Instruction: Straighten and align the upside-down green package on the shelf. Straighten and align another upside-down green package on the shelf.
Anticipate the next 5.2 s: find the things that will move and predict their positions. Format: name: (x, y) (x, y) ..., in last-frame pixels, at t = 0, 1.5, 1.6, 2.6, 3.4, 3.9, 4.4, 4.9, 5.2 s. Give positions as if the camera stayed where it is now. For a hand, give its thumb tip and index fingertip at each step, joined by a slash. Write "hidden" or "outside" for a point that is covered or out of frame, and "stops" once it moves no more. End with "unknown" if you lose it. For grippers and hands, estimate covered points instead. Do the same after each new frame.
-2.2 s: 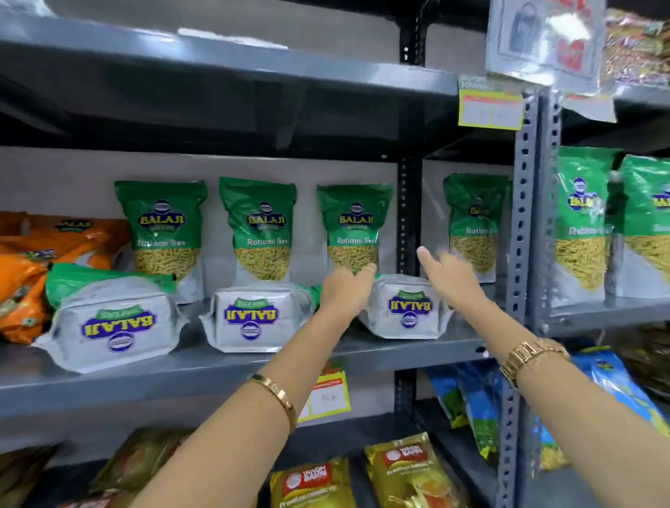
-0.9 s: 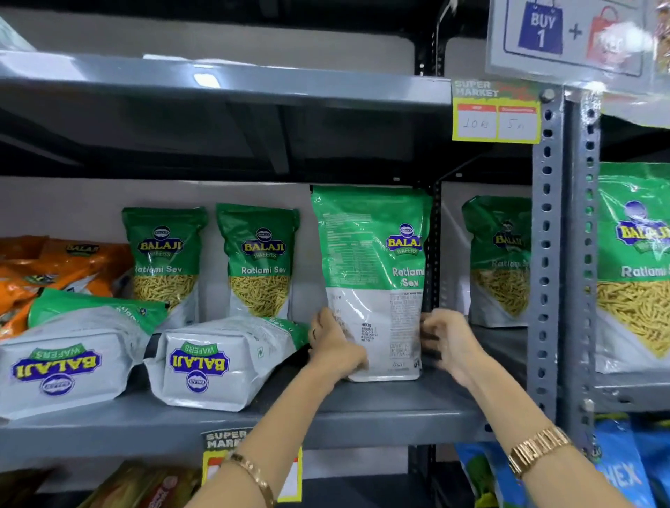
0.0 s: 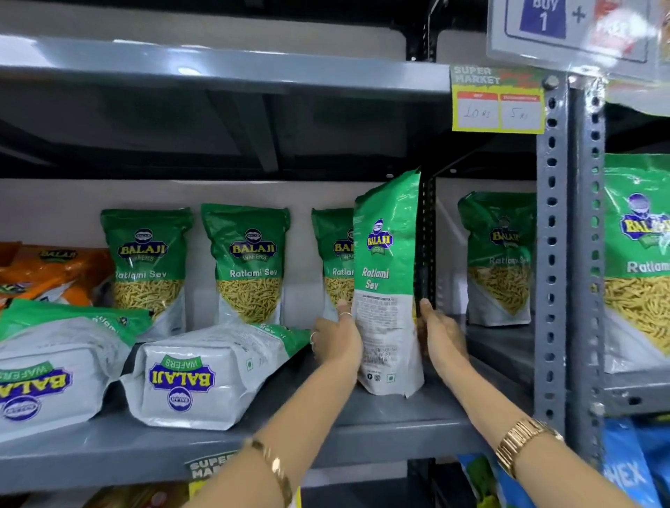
green Balaji Ratlami Sev pouch: (387, 288) (375, 276) (375, 277) (387, 283) (381, 288) stops
green Balaji Ratlami Sev pouch: (204, 374) (204, 374) (204, 374) (204, 374) (190, 374) (215, 303) (223, 285) (228, 286) (236, 286)
left hand: (340, 305)/(330, 319) (339, 315)/(325, 327) (341, 317)/(326, 328) (335, 328)/(308, 318) (200, 337)/(187, 352) (185, 348)/(184, 297) (216, 351)/(160, 288) (201, 314)/(163, 295) (197, 315)/(187, 313)
right hand: (423, 299)/(407, 322) (382, 314)/(400, 323) (383, 318)/(401, 324) (380, 344)/(432, 310) (224, 338)/(227, 358) (230, 355)/(257, 310) (252, 343)/(252, 314) (284, 291)/(271, 306) (283, 286)/(266, 305)

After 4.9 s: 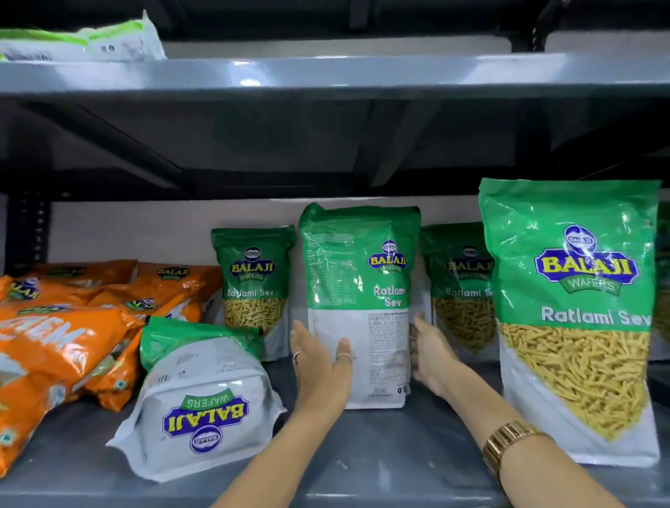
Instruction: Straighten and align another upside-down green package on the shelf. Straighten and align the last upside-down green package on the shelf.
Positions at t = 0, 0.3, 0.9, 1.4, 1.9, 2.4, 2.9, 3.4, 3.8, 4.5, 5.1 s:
green Balaji Ratlami Sev pouch: (359, 307) (369, 307) (371, 312) (355, 299) (367, 298) (368, 299) (372, 305) (381, 308) (377, 313) stops
green Balaji Ratlami Sev pouch: (201, 398) (201, 398) (201, 398) (201, 398) (201, 398) (201, 398) (201, 398) (201, 398) (218, 395) (237, 297) (249, 307)
left hand: (344, 338)/(298, 315) (336, 339)/(314, 334) (395, 354)/(367, 322) (316, 353)/(317, 333) (316, 380)/(313, 377) (350, 366)/(318, 354) (347, 381)/(314, 364) (341, 360)/(298, 337) (197, 343)/(179, 322) (169, 396)/(176, 339) (190, 382)/(197, 338)
right hand: (413, 313)/(392, 328) (417, 308)/(399, 329) (393, 322)/(380, 337) (411, 314)/(391, 326) (410, 321)/(403, 339) (405, 331)/(405, 355) (414, 359)/(412, 374) (448, 366)/(442, 353) (260, 352)/(284, 332) (223, 403)/(233, 359) (270, 343)/(263, 338)

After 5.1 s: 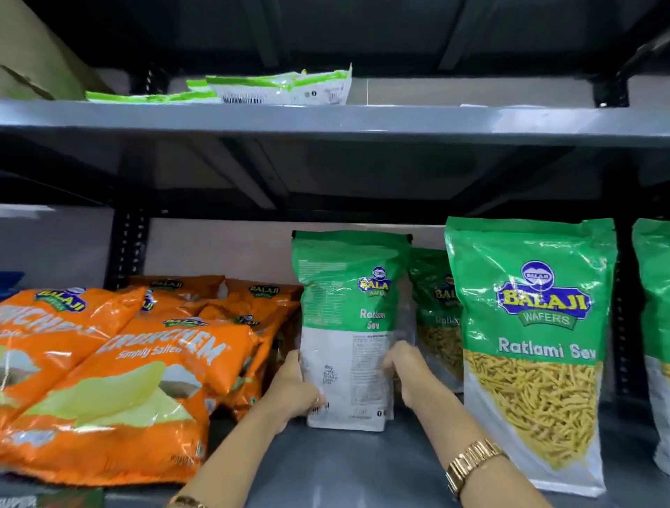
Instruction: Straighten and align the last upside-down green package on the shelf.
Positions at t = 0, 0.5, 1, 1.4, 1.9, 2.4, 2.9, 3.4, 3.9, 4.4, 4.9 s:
left hand: (322, 404)/(316, 360) (338, 351)/(304, 356) (295, 343)/(301, 349) (338, 353)/(307, 349) (304, 350)/(304, 357) (301, 361)/(306, 360) (292, 361)/(288, 364) (350, 425)/(316, 365) stops
right hand: (386, 368)/(385, 363) (389, 331)/(371, 352) (385, 340)/(372, 355) (380, 339)/(360, 349) (391, 327)/(391, 354) (391, 331)/(375, 358) (400, 345)/(393, 374) (401, 295)/(403, 317) (419, 262)/(407, 274) (413, 212)/(418, 190) (344, 201)/(349, 204)

